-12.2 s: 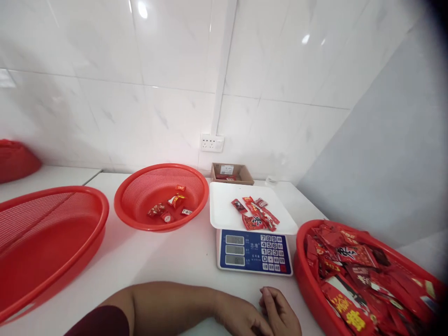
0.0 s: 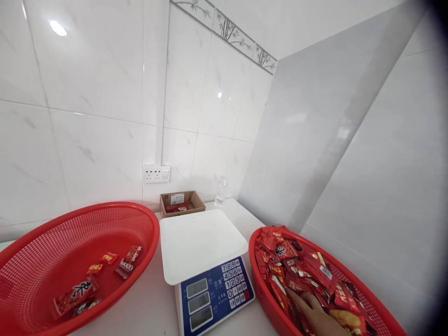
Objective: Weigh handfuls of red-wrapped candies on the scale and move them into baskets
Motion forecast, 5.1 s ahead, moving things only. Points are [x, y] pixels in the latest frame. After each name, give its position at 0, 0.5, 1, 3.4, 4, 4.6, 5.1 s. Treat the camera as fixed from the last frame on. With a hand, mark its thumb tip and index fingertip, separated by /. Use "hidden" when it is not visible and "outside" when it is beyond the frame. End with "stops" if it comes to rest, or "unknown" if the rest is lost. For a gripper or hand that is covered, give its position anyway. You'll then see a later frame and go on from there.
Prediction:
right hand: outside/[285, 289] [305, 327]/[287, 289] [313, 299]/[300, 292] [218, 250]/[219, 233] [289, 302]/[283, 282] [294, 281]/[307, 297] [297, 319]/[275, 278]

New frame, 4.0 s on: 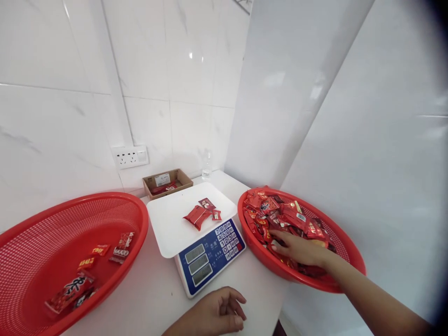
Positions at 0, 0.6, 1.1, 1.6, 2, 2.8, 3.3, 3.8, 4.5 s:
right hand: [274, 245]/[269, 231] [278, 228]/[288, 238] [280, 255]/[262, 229] [277, 255]/[257, 229] [273, 249]/[259, 227] [281, 205]/[278, 200] [282, 208]/[280, 206] [242, 207]/[232, 205] [209, 222]/[208, 202]

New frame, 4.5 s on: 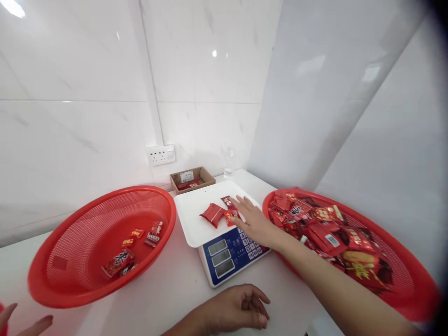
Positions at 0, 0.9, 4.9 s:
handful of candies with plain red pouch: [217, 212] [217, 212] [226, 216]
left hand: [269, 328]/[271, 306] [269, 327]/[270, 305] [223, 233]/[222, 222]
right hand: [233, 217]/[232, 199] [313, 253]/[290, 240] [267, 320]/[259, 322]

